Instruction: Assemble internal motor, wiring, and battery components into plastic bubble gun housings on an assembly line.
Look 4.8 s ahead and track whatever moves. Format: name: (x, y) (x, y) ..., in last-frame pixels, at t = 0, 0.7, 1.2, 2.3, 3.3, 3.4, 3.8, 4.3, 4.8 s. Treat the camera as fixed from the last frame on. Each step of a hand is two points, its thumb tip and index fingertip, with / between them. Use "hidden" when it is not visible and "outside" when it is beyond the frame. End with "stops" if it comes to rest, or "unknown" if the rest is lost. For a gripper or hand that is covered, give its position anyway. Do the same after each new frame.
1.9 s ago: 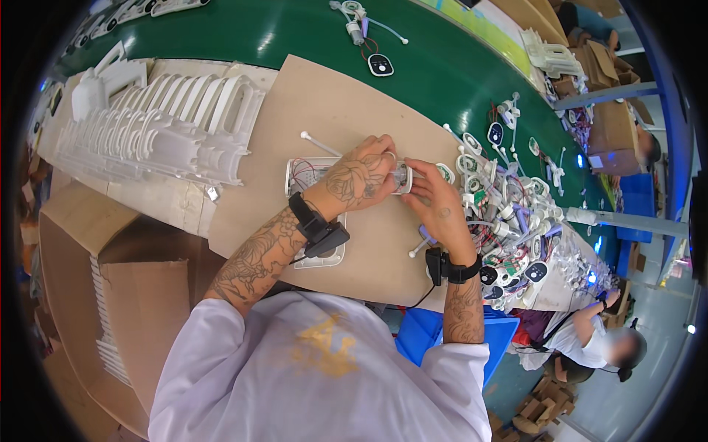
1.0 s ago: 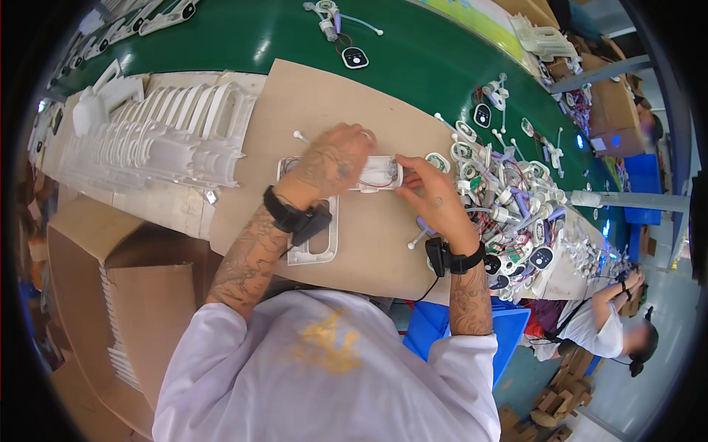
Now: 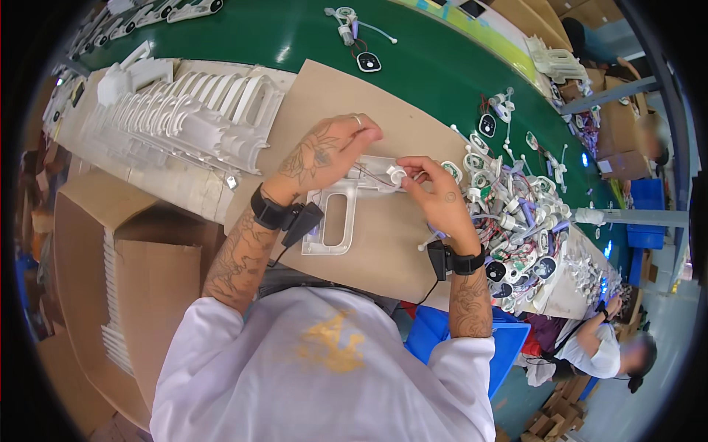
white bubble gun housing: (341, 197) (344, 200) (346, 193) (340, 193) (343, 192) (344, 193) (345, 191) (344, 193) (336, 164)
wired motor and battery assembly: (371, 175) (372, 180) (351, 171) (346, 170) (346, 173) (347, 173) (348, 172) (346, 175) (318, 163)
left hand: (376, 155)/(376, 150) (366, 168)/(369, 165) (340, 197)/(345, 189) (348, 211)/(343, 185) (320, 180)/(316, 178) (318, 179)/(316, 176) (315, 173)/(321, 166) (332, 153)/(331, 154) (298, 173)/(295, 169)
right hand: (403, 183)/(400, 165) (397, 197)/(391, 182) (395, 198)/(383, 183) (384, 198)/(378, 184) (390, 195)/(384, 188) (394, 196)/(387, 190) (404, 195)/(396, 184) (405, 206)/(395, 183) (407, 239)/(409, 221)

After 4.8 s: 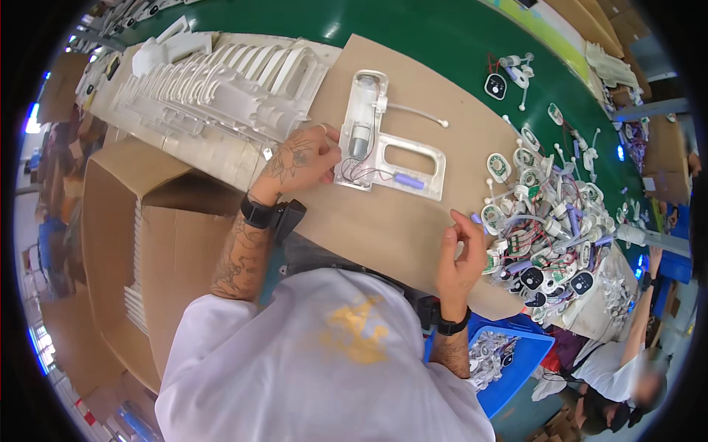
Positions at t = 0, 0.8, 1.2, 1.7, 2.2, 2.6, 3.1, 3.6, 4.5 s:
white bubble gun housing: (379, 144) (410, 20) (425, 15) outside stops
wired motor and battery assembly: (361, 140) (389, 28) (415, 23) outside outside outside outside outside hidden
white bubble gun housing: (297, 99) (297, 99) (297, 99) (292, 93) (376, 125) (329, 134) (401, 180) (387, 178) (387, 178)
wired motor and battery assembly: (509, 75) (509, 75) (509, 75) (509, 75) (509, 75) (483, 52) (494, 45) (467, 24) (424, 3)
left hand: (339, 149)/(336, 146) (378, 33)/(383, 39) (338, 0)/outside (277, 125)/(286, 94) (387, 204)/(382, 168) (383, 223)/(387, 188) (398, 215)/(410, 177) (495, 24)/(478, 10) outside
right hand: (447, 230)/(451, 212) (417, 233)/(418, 220) (398, 232)/(395, 221) (423, 223)/(421, 212) (410, 166)/(415, 148) (456, 76)/(475, 64) (502, 31)/(511, 30) (491, 12)/outside (450, 43)/(461, 19)

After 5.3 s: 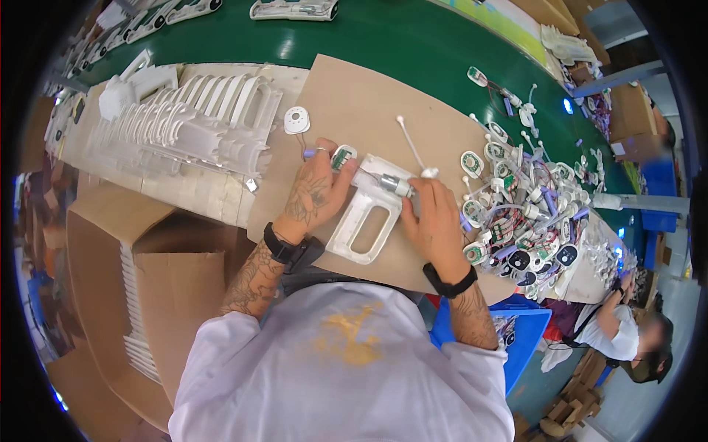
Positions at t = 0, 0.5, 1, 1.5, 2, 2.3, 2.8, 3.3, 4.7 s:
wired motor and battery assembly: (387, 182) (397, 146) (387, 165) (383, 165) (374, 163) (385, 165) (395, 164) (401, 167) (418, 164)
left hand: (352, 164)/(337, 155) (346, 134)/(333, 122) (346, 154)/(331, 147) (348, 127)/(334, 131) (355, 132)/(339, 121) (340, 138)/(331, 136) (337, 150)/(342, 131) (329, 200)/(327, 154) (343, 177)/(346, 138)
right hand: (408, 199)/(414, 180) (419, 161)/(420, 144) (409, 176)/(410, 162) (328, 200)/(329, 188) (334, 199)/(331, 183) (332, 205)/(328, 191) (371, 188)/(377, 168) (379, 189)/(385, 173) (367, 209)/(373, 187)

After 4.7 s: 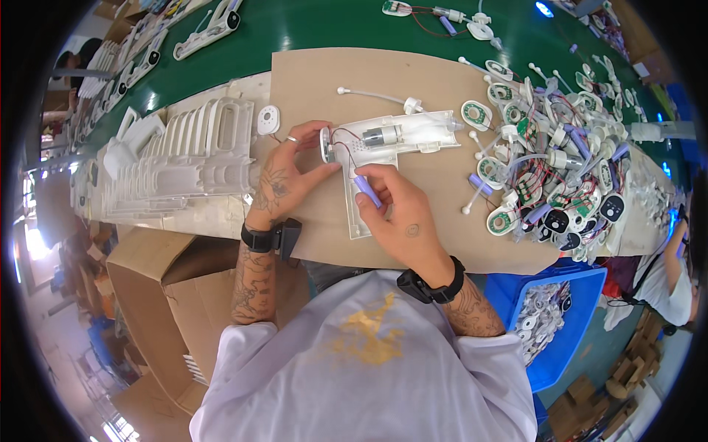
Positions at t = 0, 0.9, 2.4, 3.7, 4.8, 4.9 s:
white bubble gun housing: (378, 152) (378, 152) (378, 152) (379, 161) (384, 182) (385, 180)
wired motor and battery assembly: (363, 141) (365, 139) (366, 136) (367, 147) (364, 163) (364, 161)
left hand: (335, 167)/(326, 126) (329, 165)/(326, 122) (326, 161)/(329, 119) (366, 190)/(343, 119) (364, 177)/(345, 133) (361, 177)/(343, 133)
right hand: (360, 196)/(362, 171) (355, 199)/(361, 173) (355, 204)/(364, 164) (377, 173)/(371, 158) (293, 126)/(277, 112) (295, 120)/(277, 104)

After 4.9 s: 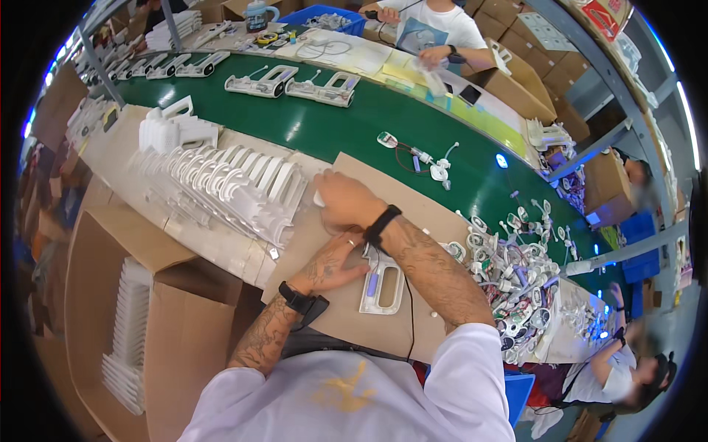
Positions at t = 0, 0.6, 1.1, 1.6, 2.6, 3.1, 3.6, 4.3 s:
white bubble gun housing: (382, 278) (388, 263) (379, 262) (372, 268) stops
wired motor and battery assembly: (371, 260) (397, 245) (411, 249) (423, 252) (420, 252) (414, 254) (396, 246) (398, 247)
left hand: (367, 271)/(364, 234) (356, 256)/(368, 223) (402, 239)/(407, 231) (415, 252)/(421, 240) (410, 255)/(413, 243) (410, 245)/(411, 239) (385, 230)/(386, 226) (398, 234)/(397, 230)
right hand: (330, 207)/(322, 187) (451, 264)/(463, 231) (434, 274)/(446, 246) (429, 271)/(438, 242) (426, 271)/(431, 240) (425, 270)/(430, 245) (423, 271)/(430, 245) (420, 255)/(421, 241)

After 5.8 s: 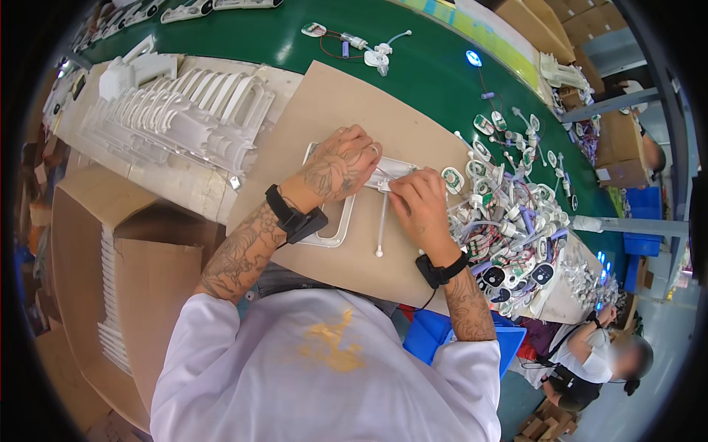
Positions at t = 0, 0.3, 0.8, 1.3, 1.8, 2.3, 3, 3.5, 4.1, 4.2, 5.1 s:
white bubble gun housing: (348, 193) (351, 187) (343, 185) (339, 185) (342, 186) (345, 187) (395, 123) (414, 31) (396, 5) stops
wired motor and battery assembly: (378, 180) (368, 174) (346, 163) (347, 164) (349, 166) (351, 167) (379, 123) (412, 34) (395, 8) stops
white bubble gun housing: (248, 133) (248, 133) (248, 133) (248, 133) (248, 133) (248, 133) (248, 133) (248, 133) (248, 133) (248, 133) (353, 185)
left hand: (370, 166)/(372, 161) (349, 183)/(355, 175) (343, 205)/(342, 185) (332, 179)/(328, 157) (318, 164)/(321, 160) (333, 145)/(332, 142) (350, 131)/(346, 133) (408, 44)/(409, 49) (379, 151)/(385, 131) (288, 153)/(295, 129) (363, 225)/(347, 194)
right hand: (394, 196)/(394, 186) (395, 196)/(390, 183) (398, 198)/(377, 181) (393, 194)/(392, 184) (392, 197)/(393, 186) (410, 200)/(412, 178) (388, 248)/(389, 240) (379, 250)/(380, 244) (387, 246)/(387, 240) (386, 244)/(384, 239) (442, 75)/(443, 76)

